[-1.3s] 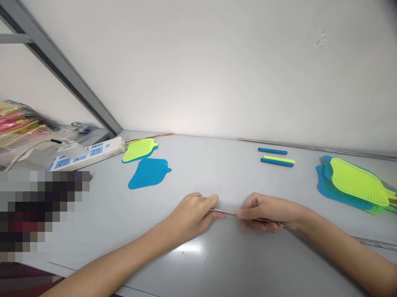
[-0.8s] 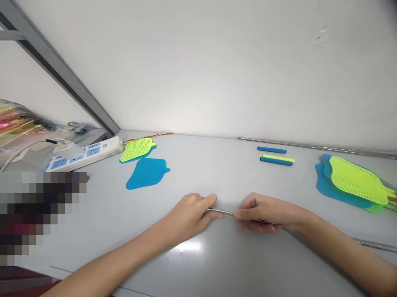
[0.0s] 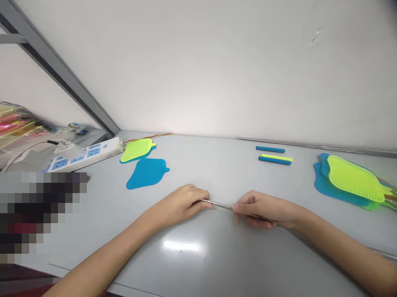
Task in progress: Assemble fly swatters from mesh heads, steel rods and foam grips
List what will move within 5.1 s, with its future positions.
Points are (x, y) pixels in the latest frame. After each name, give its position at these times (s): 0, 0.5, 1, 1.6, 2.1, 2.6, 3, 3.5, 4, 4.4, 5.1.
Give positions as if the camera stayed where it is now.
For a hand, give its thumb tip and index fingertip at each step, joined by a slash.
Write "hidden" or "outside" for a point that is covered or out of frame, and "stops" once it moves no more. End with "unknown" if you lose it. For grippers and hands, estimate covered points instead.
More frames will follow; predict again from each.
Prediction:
left hand: (214, 205)/(204, 210) (213, 207)/(202, 213) (214, 207)/(202, 214) (217, 207)/(204, 214) (223, 213)/(210, 221) (225, 213)/(210, 222) (225, 211)/(209, 220) stops

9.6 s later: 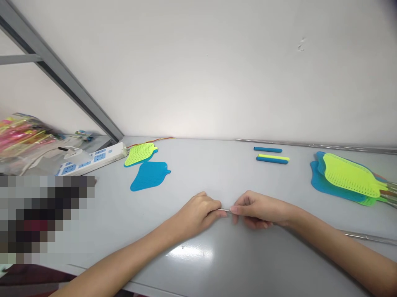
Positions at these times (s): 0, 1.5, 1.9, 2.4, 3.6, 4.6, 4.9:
left hand: (227, 212)/(214, 221) (232, 219)/(230, 228) (221, 209)/(209, 216) (213, 203)/(206, 214) (220, 211)/(212, 222) (216, 210)/(203, 217) (218, 210)/(205, 220)

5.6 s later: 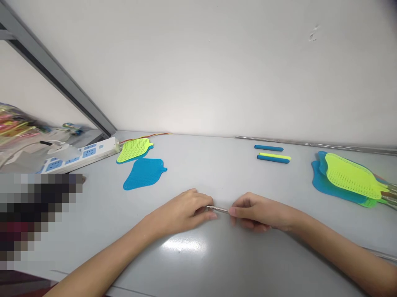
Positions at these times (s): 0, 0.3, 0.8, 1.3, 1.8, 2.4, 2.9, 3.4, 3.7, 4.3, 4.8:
steel rod: (225, 210) (224, 210) (227, 203) (231, 197) (237, 194) (238, 194) (239, 194) (239, 194) (251, 187) (248, 186) (244, 192)
left hand: (218, 214)/(210, 217) (219, 207)/(210, 218) (204, 193)/(201, 203) (195, 184)/(192, 194) (197, 185)/(193, 195) (197, 185)/(191, 196) (198, 185)/(191, 197) (197, 185)/(186, 197) (195, 183)/(184, 194) (195, 184)/(189, 193) (198, 189)/(194, 197)
right hand: (231, 212)/(236, 228) (232, 209)/(235, 227) (234, 207)/(235, 222) (240, 200)/(244, 214) (244, 188)/(246, 207) (245, 187)/(246, 205) (244, 186)/(245, 204) (246, 186)/(245, 204) (258, 173)/(258, 190) (257, 186)/(255, 197) (252, 193)/(252, 205)

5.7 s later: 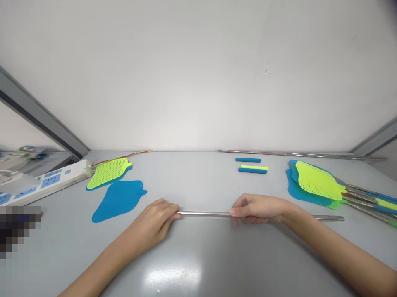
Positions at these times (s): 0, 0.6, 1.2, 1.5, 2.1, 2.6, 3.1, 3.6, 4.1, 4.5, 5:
steel rod: (225, 214) (226, 217) (226, 218) (226, 218) (223, 219) (219, 219) (217, 219) (214, 227) stops
left hand: (179, 213)/(173, 225) (180, 216)/(173, 229) (180, 217)/(174, 230) (181, 216)/(173, 229) (181, 222)/(173, 234) (182, 219)/(173, 233) (184, 218)/(179, 228) (194, 229)/(199, 235) (199, 228)/(187, 239) stops
right hand: (232, 215)/(237, 229) (232, 217)/(239, 232) (231, 219)/(238, 232) (231, 218)/(236, 233) (228, 220)/(235, 234) (226, 220)/(232, 234) (223, 219)/(226, 232) (220, 225)/(225, 238) (223, 235)/(228, 245) (221, 232)/(229, 245) (221, 232)/(228, 245)

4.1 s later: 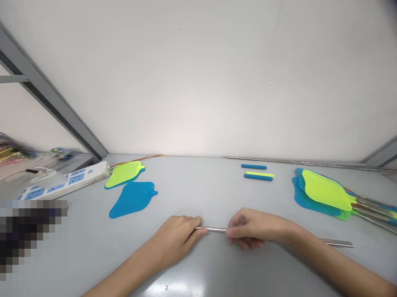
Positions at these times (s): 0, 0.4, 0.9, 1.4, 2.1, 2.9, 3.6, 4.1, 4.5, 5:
steel rod: (223, 230) (221, 230) (220, 230) (221, 231) (222, 231) (220, 236) stops
left hand: (207, 228)/(195, 239) (206, 228)/(195, 240) (206, 227)/(194, 239) (206, 228)/(193, 239) (205, 228)/(194, 241) (206, 237)/(199, 245) (209, 240)/(203, 249) (210, 237)/(201, 249) (211, 237)/(199, 248) (212, 267)/(199, 247)
right hand: (229, 235)/(234, 247) (228, 233)/(235, 247) (227, 232)/(234, 246) (226, 228)/(234, 248) (228, 234)/(233, 248) (227, 238)/(233, 252) (223, 243)/(229, 256) (222, 241)/(229, 256) (222, 236)/(228, 257) (225, 238)/(228, 257)

